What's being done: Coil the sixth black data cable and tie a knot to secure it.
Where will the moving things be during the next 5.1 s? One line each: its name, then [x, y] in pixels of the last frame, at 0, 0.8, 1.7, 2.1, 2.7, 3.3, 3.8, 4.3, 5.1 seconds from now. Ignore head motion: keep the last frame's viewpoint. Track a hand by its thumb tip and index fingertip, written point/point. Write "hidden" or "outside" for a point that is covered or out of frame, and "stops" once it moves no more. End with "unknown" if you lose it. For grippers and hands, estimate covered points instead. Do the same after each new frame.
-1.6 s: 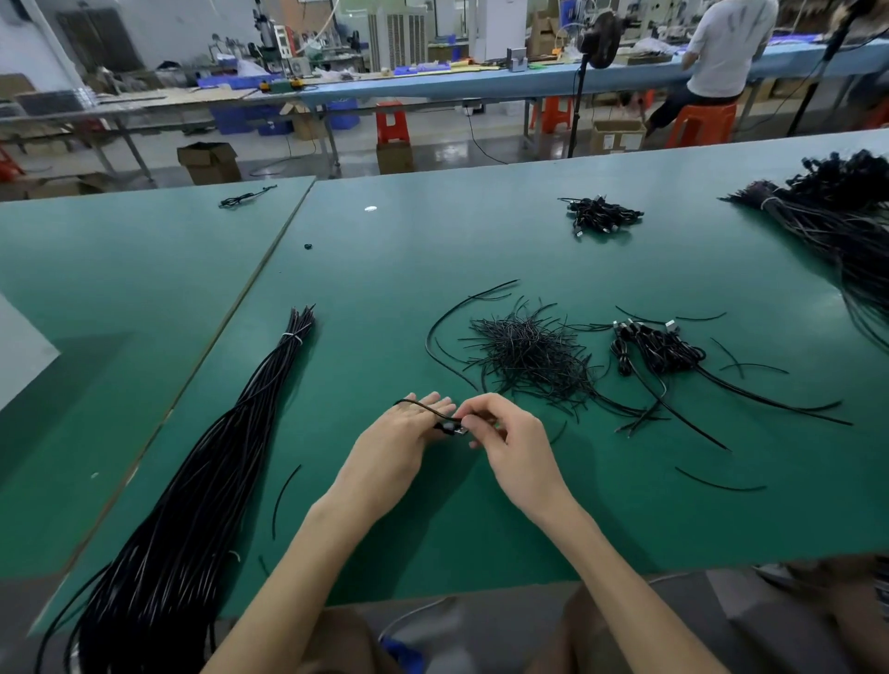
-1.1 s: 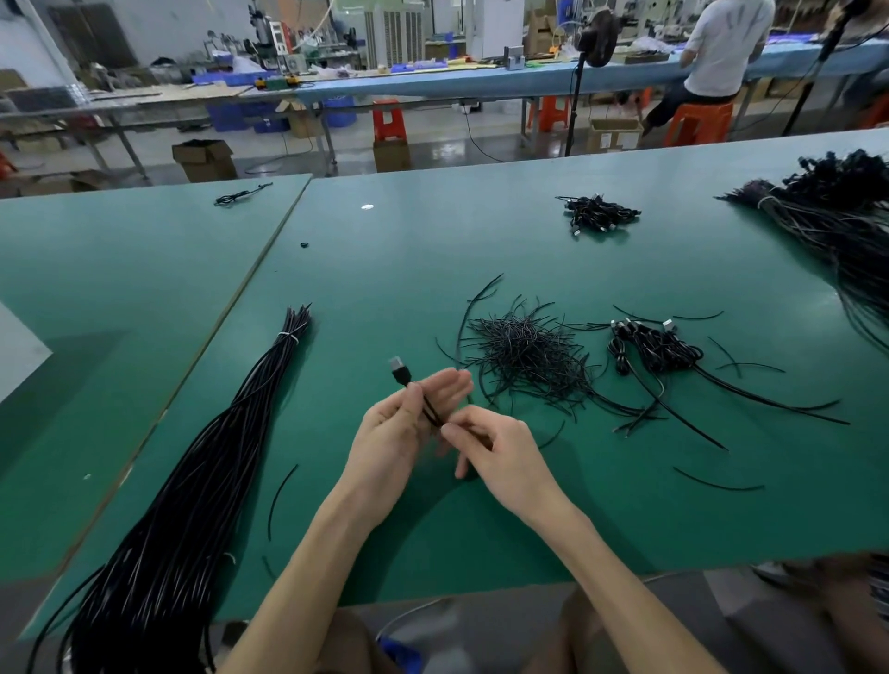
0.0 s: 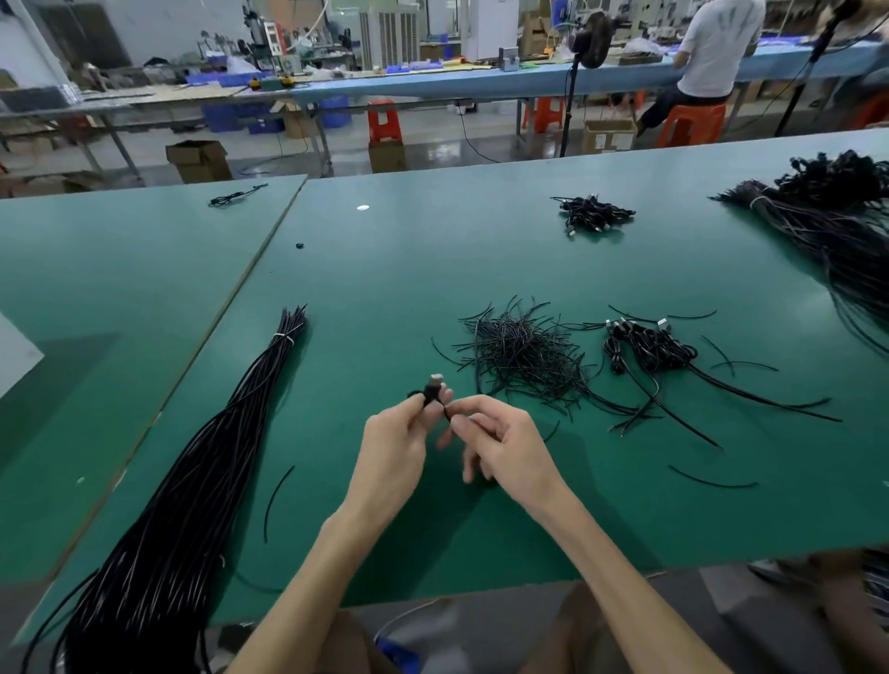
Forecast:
black USB data cable: [436, 399] [436, 441] [419, 385] [430, 426] [422, 414] [370, 400] [447, 400] [437, 398] [440, 405]
left hand: [429, 405]/[447, 396] [420, 451]/[409, 472] [392, 361]/[418, 374] [420, 433]/[420, 461] [407, 411]/[418, 436] [327, 376]/[338, 383] [424, 383]/[443, 401] [417, 391]/[430, 417] [421, 406]/[437, 426]
right hand: [454, 419]/[445, 416] [452, 438]/[436, 435] [451, 423]/[444, 433] [445, 434]/[445, 441] [456, 419]/[448, 424] [452, 425]/[443, 423] [464, 410]/[451, 382] [438, 424]/[442, 377] [456, 428]/[452, 383]

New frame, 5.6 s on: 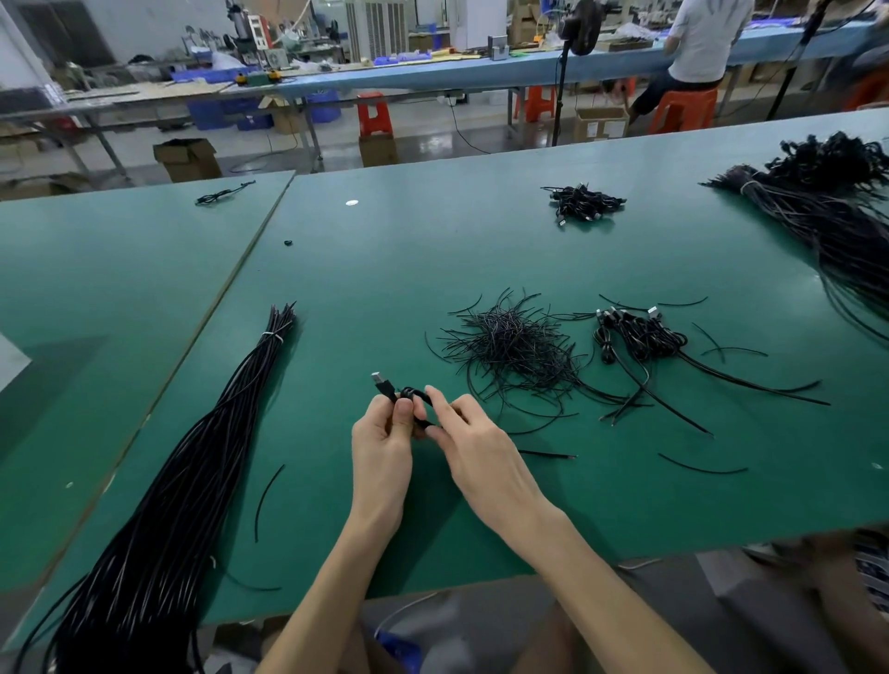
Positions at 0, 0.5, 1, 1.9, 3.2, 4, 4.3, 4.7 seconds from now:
black USB data cable: [418, 400] [428, 407] [428, 401] [423, 411] [425, 406] [493, 367] [489, 369] [483, 371]
left hand: [402, 402]/[420, 418] [421, 395]/[440, 401] [430, 400]/[424, 401] [423, 409]/[433, 401] [435, 404]/[444, 409] [477, 377]/[484, 381] [474, 387]/[474, 396] [471, 388]/[466, 403]
right hand: [432, 425]/[432, 383] [444, 418]/[431, 398] [448, 416]/[436, 386] [431, 423]/[436, 406] [447, 409]/[446, 438] [505, 375]/[485, 398] [498, 379]/[479, 399] [496, 380]/[473, 400]

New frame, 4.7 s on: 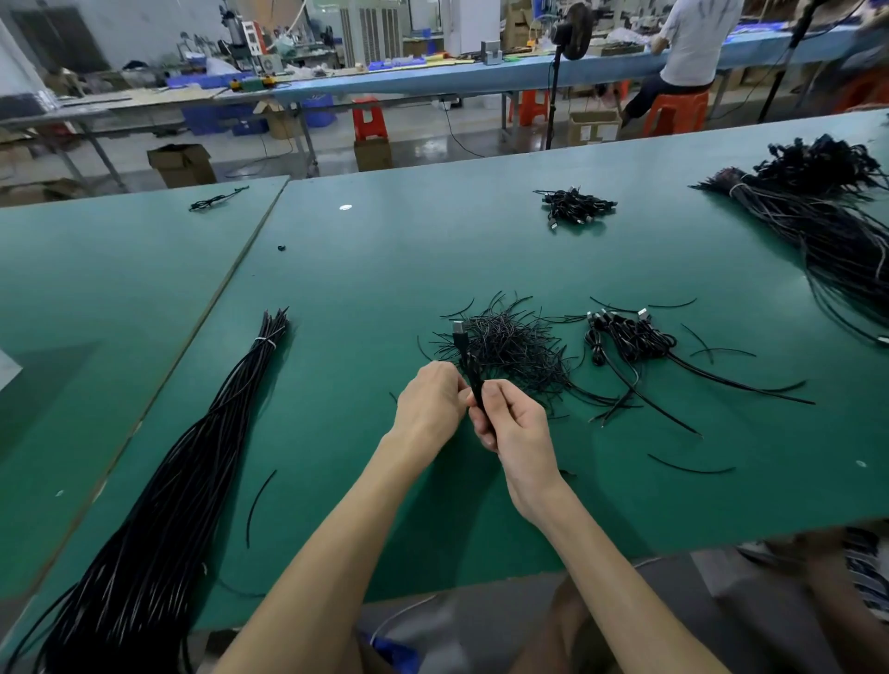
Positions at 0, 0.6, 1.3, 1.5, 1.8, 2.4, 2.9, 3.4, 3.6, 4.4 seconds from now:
black USB data cable: [474, 375] [475, 378] [474, 380] [468, 382] [457, 388] [457, 391] [453, 394] [451, 396] [449, 396] [427, 402]
left hand: [462, 392]/[457, 407] [443, 387]/[434, 392] [441, 384]/[431, 393] [453, 392]/[447, 402] [447, 401]/[446, 407] [457, 411]/[448, 412] [442, 415]/[441, 406] [455, 418]/[439, 398] [454, 414]/[440, 392] [442, 401]/[436, 407]
right hand: [486, 384]/[464, 404] [486, 382]/[464, 404] [486, 383]/[464, 405] [481, 386]/[462, 409] [472, 388]/[458, 414] [471, 390]/[456, 396] [466, 393]/[451, 403] [464, 394]/[449, 402] [462, 395]/[445, 404] [449, 410]/[432, 433]

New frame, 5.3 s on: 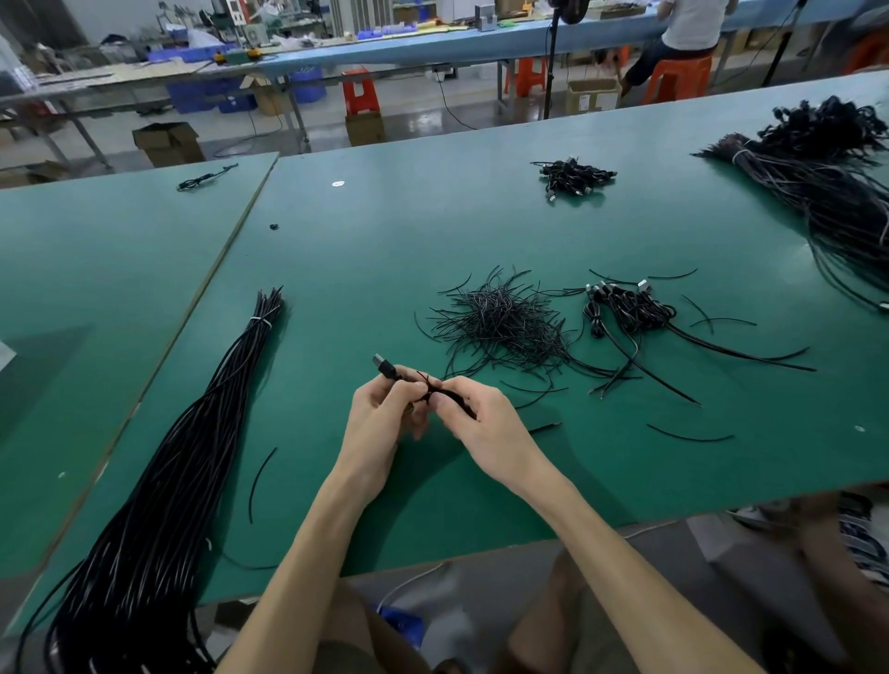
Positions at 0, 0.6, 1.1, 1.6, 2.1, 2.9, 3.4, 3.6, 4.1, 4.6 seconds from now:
black USB data cable: [432, 391] [431, 393] [430, 394] [431, 387] [434, 388] [431, 396] [442, 398] [425, 415] [415, 425] [414, 426]
thin black twist tie: [426, 381] hidden hidden [440, 377] [428, 379] [432, 385] [433, 389] [429, 395] [419, 412] hidden
left hand: [419, 389]/[425, 392] [419, 396]/[433, 392] [422, 394]/[430, 388] [387, 347]/[412, 366] [410, 379]/[405, 385] [425, 395]/[432, 381] [419, 403]/[430, 390] [402, 407]/[410, 411] [416, 420]/[424, 406] [420, 407]/[406, 415]
right hand: [435, 395]/[428, 407] [437, 396]/[430, 412] [426, 398]/[427, 413] [437, 390]/[437, 409] [437, 388]/[439, 405] [425, 396]/[427, 415] [431, 397]/[431, 414] [417, 416]/[422, 429] [418, 427]/[416, 435] [414, 424]/[419, 434]

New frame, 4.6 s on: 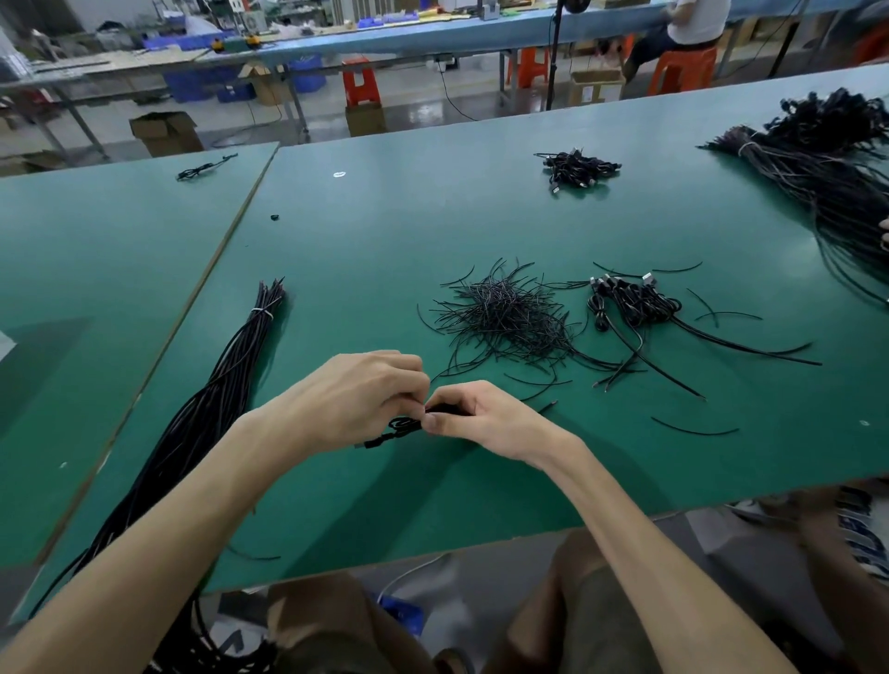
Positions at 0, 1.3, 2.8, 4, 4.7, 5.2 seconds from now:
black USB data cable: [417, 420] [457, 351] [456, 398] [477, 398] [456, 378] [473, 391]
left hand: [423, 401]/[410, 409] [451, 358]/[448, 382] [445, 401]/[437, 417] [451, 396]/[442, 411] [451, 388]/[453, 408] [458, 379]/[452, 397]
right hand: [418, 418]/[422, 428] [467, 383]/[458, 349] [460, 391]/[435, 357] [478, 363]/[455, 401] [465, 395]/[461, 379] [485, 358]/[474, 410]

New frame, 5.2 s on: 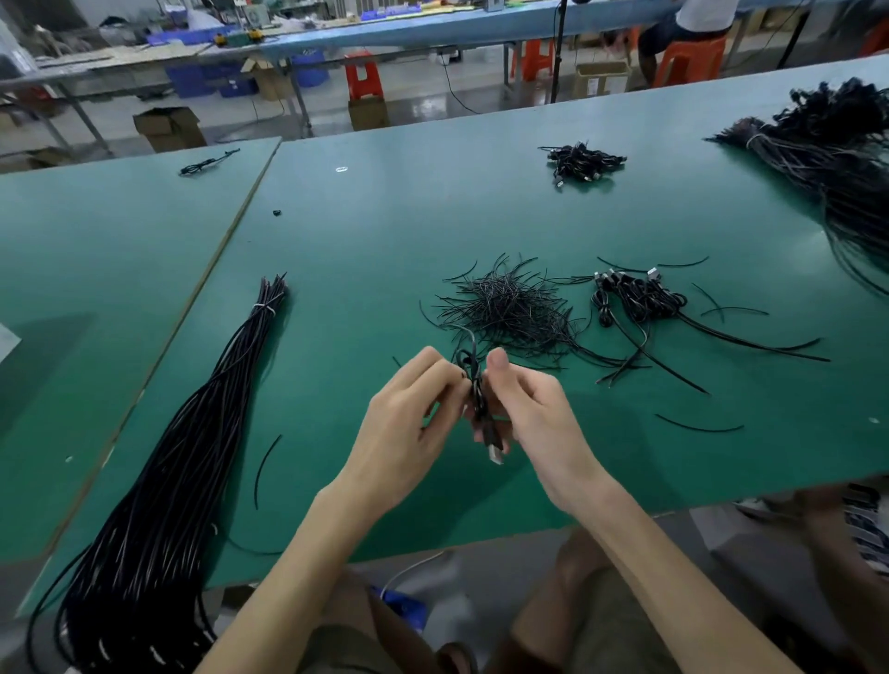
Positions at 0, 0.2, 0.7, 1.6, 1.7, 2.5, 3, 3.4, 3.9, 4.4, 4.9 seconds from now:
black USB data cable: [475, 386] [471, 387] [462, 405] [470, 377] [461, 389] [459, 384] [456, 399] [446, 391] [446, 392] [496, 298] [617, 301]
left hand: [459, 374]/[454, 392] [456, 375]/[447, 399] [465, 397]/[457, 409] [462, 381]/[460, 408] [460, 390]/[460, 399] [445, 387]/[447, 385] [456, 402]/[454, 405] [446, 384]/[447, 395] [449, 393]/[460, 394] [504, 284]/[511, 303] [614, 282]/[604, 300]
right hand: [487, 353]/[476, 405] [468, 374]/[462, 389] [484, 380]/[467, 381] [469, 396]/[484, 385] [479, 382]/[483, 388] [457, 396]/[464, 388] [458, 408]/[471, 411] [449, 402]/[460, 400] [453, 411]/[461, 411] [486, 380]/[465, 397] [485, 422]/[489, 433]

